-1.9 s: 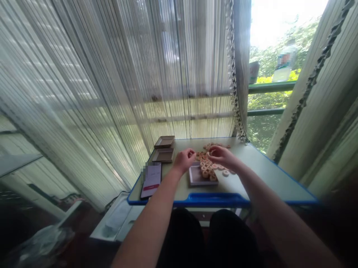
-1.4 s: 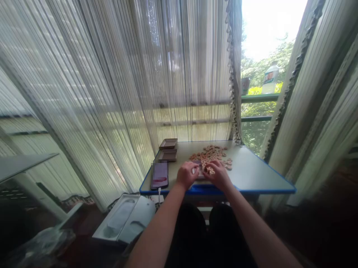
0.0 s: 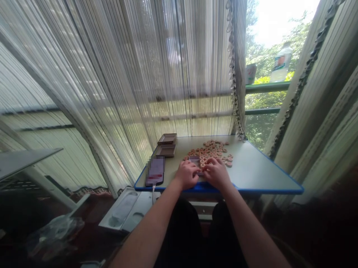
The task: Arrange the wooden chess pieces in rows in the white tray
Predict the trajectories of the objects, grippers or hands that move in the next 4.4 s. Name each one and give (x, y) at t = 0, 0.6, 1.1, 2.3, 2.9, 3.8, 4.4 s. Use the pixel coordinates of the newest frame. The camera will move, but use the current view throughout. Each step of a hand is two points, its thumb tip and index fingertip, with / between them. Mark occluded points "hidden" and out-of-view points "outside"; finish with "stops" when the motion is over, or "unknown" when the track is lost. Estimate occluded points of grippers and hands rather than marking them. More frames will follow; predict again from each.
round wooden chess piece with black character: hidden hidden hidden (221, 165) (222, 167) (203, 169) (203, 170)
left hand: (198, 175)/(202, 172) (198, 175)/(202, 174) (199, 177)/(203, 172) (199, 178)/(200, 164) (198, 177)/(201, 167) (199, 176)/(201, 169) (199, 175)/(202, 170)
right hand: (206, 170)/(203, 172) (207, 170)/(205, 171) (210, 168)/(207, 168) (224, 162)/(221, 159) (221, 167)/(220, 167) (204, 170)/(203, 170) (205, 169)/(204, 169)

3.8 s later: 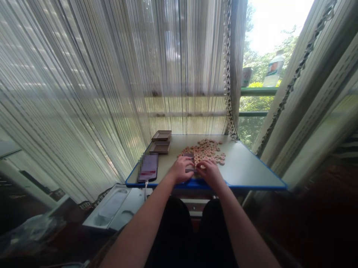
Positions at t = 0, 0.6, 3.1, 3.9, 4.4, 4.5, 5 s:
left hand: (193, 173)/(195, 167) (193, 172)/(196, 168) (187, 141)/(189, 142) (182, 147)/(181, 148) (187, 150)/(186, 150) (182, 151)/(183, 147) (182, 155)/(181, 153)

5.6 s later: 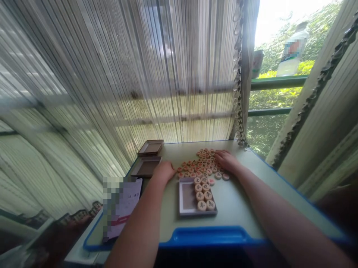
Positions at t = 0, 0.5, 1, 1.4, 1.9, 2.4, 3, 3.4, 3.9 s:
left hand: (174, 172)/(173, 172) (177, 171)/(178, 170) (184, 164)/(183, 164) (186, 160)/(186, 159) (186, 163)/(190, 158) (193, 164)/(193, 160) (192, 162)/(192, 158) (194, 159)/(192, 158) (198, 163)/(195, 162)
right hand: (215, 155)/(213, 154) (209, 155)/(207, 156) (213, 152)/(212, 150) (214, 153)/(212, 153) (213, 155)/(211, 157) (213, 157)/(211, 157) (211, 157)/(207, 157) (197, 166)/(196, 161) (197, 168)/(196, 159)

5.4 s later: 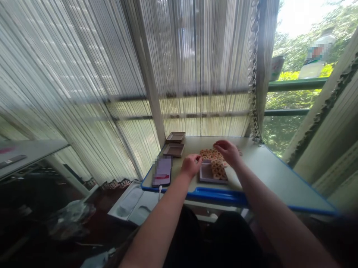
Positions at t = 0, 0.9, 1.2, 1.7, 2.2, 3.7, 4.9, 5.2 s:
right hand: (216, 145)/(216, 144) (216, 150)/(219, 142) (217, 150)/(219, 143) (218, 150)/(217, 146) (218, 147)/(217, 146) (205, 170)/(204, 169) stops

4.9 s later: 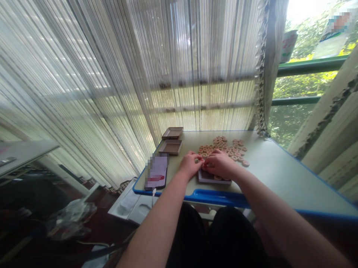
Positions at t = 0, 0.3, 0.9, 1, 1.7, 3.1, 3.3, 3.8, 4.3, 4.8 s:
left hand: (203, 161)/(202, 158) (195, 154)/(199, 151) (194, 156)/(199, 153) (193, 156)/(198, 152) (193, 157)/(197, 155) (195, 156)/(198, 156) (194, 157)/(197, 156) (196, 143)/(197, 142) (204, 145)/(202, 144) (207, 144)/(206, 145)
right hand: (205, 168)/(205, 167) (204, 168)/(206, 168) (203, 167)/(204, 167) (203, 166)/(204, 167) (203, 164)/(202, 163) (205, 163)/(202, 163) (209, 156)/(206, 157) (219, 150)/(216, 150) stops

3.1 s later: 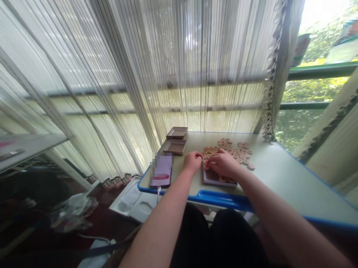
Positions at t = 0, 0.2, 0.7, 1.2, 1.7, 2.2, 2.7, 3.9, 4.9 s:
left hand: (199, 157)/(202, 157) (198, 158)/(202, 157) (200, 144)/(202, 143) (209, 146)/(206, 145) (212, 145)/(211, 146) (214, 152)/(215, 151) (210, 149)/(211, 148) (212, 146)/(217, 146) (210, 141)/(212, 140)
right hand: (210, 164)/(206, 164) (214, 157)/(211, 158) (224, 151)/(221, 152) (224, 149)/(220, 149) (223, 151)/(221, 151) (225, 148)/(222, 146) (223, 148)/(222, 149) (234, 147)/(233, 143) (232, 143)/(231, 141)

